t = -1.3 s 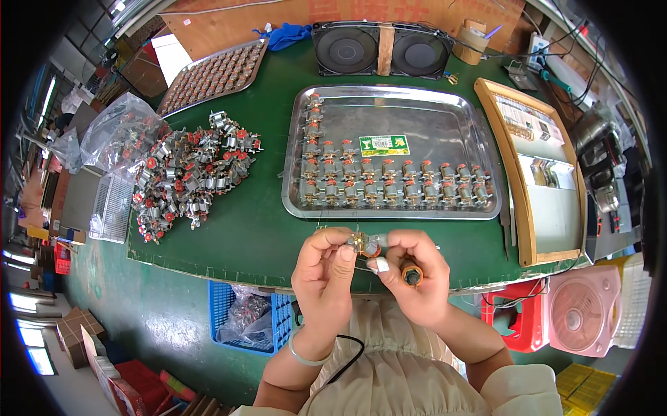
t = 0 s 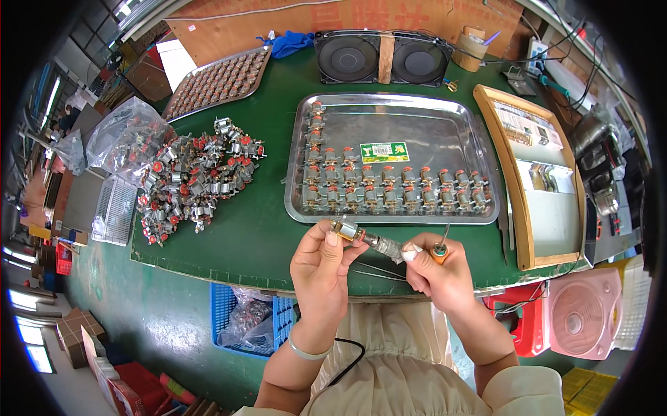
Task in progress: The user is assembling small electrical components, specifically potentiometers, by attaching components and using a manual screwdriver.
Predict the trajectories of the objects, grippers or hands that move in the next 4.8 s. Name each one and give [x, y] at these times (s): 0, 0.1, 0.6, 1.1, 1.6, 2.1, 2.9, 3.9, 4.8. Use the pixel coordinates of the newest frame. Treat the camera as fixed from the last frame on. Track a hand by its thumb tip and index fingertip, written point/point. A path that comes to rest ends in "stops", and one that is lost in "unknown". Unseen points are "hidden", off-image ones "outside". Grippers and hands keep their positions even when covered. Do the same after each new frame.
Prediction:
metal potentiometer with red cap: [349, 231] [349, 231] [373, 245] [357, 239] [361, 243] [351, 237] [361, 245] [369, 154] [365, 155]
orange-handled screwdriver: [440, 252] [446, 252] [448, 276] [402, 282] [421, 293] [431, 273] [433, 256] [390, 174] [423, 156]
gray tape-wrapped tool: [388, 248] [393, 248] [419, 237] [452, 237] stops
metal tweezers: [379, 272] [379, 272] [379, 272] [379, 268] [388, 260] [384, 265] [401, 280] [406, 253] [406, 253]
left hand: [329, 234]/[338, 222] [331, 234]/[339, 222] [355, 241]/[363, 234] [347, 250]/[343, 239] [354, 255]/[348, 246] [359, 254]/[341, 244] [362, 263]/[347, 247] [299, 239]/[267, 212] [225, 223]/[190, 213]
right hand: [407, 251]/[405, 262] [414, 250]/[413, 262] [422, 261]/[420, 237] [401, 277]/[400, 261] [405, 278]/[399, 255] [394, 294]/[390, 264] [409, 275]/[388, 278] [392, 173]/[383, 157] [405, 164]/[395, 143]

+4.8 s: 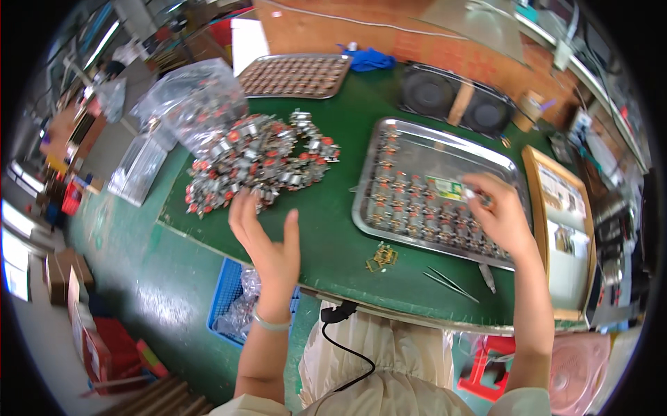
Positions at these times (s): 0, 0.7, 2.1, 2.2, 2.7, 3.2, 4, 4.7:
orange-handled screwdriver: [485, 201] [288, 160] [334, 184] [351, 207] [331, 265] hidden hidden hidden
handful of metal potentiometers: hidden [227, 157] [334, 261] [331, 257] [312, 252] [316, 247] [319, 249] [319, 253]
small bunch of metal potentiometers: hidden [279, 153] [313, 170] [331, 197] hidden hidden hidden hidden
handful of metal potentiometers: hidden hidden hidden hidden hidden [244, 153] [280, 228] [285, 243]
left hand: [290, 214]/[260, 193] [247, 158]/[234, 134] [330, 278]/[333, 246] [331, 273]/[330, 238] [271, 235]/[267, 205] [234, 181]/[258, 154] [265, 225]/[278, 211] [281, 263]/[290, 228]
right hand: [468, 203]/[465, 183] [271, 181]/[293, 152] [318, 192]/[322, 168] [331, 216]/[331, 193] [328, 272]/[319, 239] [327, 264]/[331, 240] [334, 272]/[331, 238] [340, 271]/[327, 240]

